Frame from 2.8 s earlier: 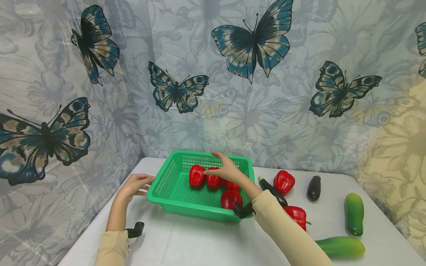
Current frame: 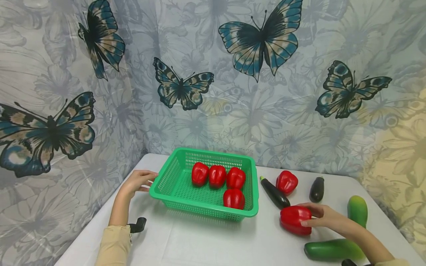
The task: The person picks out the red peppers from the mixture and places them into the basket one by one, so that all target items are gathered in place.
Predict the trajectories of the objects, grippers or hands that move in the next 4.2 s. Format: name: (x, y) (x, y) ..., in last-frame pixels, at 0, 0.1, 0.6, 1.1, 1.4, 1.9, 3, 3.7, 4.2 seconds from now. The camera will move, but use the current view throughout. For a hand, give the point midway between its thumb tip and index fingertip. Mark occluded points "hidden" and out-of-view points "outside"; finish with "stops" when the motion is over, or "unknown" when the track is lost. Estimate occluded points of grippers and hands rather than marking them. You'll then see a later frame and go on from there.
large red bell pepper: (296, 220) (297, 219) (300, 215) (301, 211) (300, 210) (300, 210) (295, 190) (278, 180) (267, 175)
right hand: (306, 215) (308, 213) (316, 206) (316, 204) (310, 204) (308, 205) (304, 186) (288, 175) (277, 170)

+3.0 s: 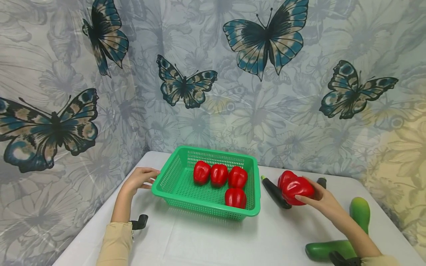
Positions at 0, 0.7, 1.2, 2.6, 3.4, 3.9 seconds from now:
large red bell pepper: (298, 191) (281, 181) (270, 175) (240, 167) (225, 172) (221, 178)
right hand: (307, 187) (291, 175) (279, 170) (246, 163) (231, 166) (225, 173)

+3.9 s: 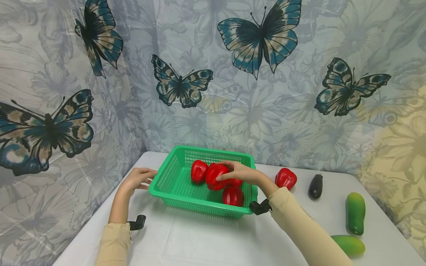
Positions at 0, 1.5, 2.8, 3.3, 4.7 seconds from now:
large red bell pepper: (218, 177) (213, 184) (212, 190) stops
right hand: (222, 172) (216, 180) (216, 187) (218, 188) (223, 175)

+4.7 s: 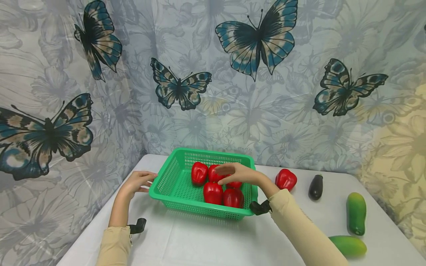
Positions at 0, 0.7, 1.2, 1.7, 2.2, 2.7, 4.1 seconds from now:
right hand: (223, 177) (245, 165) (266, 161) (286, 163) (295, 172) (294, 177) (297, 177)

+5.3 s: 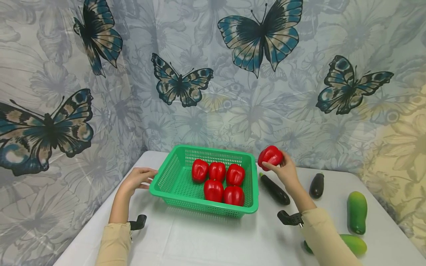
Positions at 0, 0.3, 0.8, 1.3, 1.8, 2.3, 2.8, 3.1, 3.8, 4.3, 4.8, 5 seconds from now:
red bell pepper: (270, 158) (262, 155) (247, 154) (236, 154) (225, 155) (215, 161) (205, 167) (201, 170) (197, 175) (194, 182) (194, 184) (195, 186)
right hand: (280, 156) (271, 153) (257, 152) (244, 151) (231, 152) (220, 158) (210, 164) (205, 167) (201, 172) (198, 178) (199, 182) (200, 184)

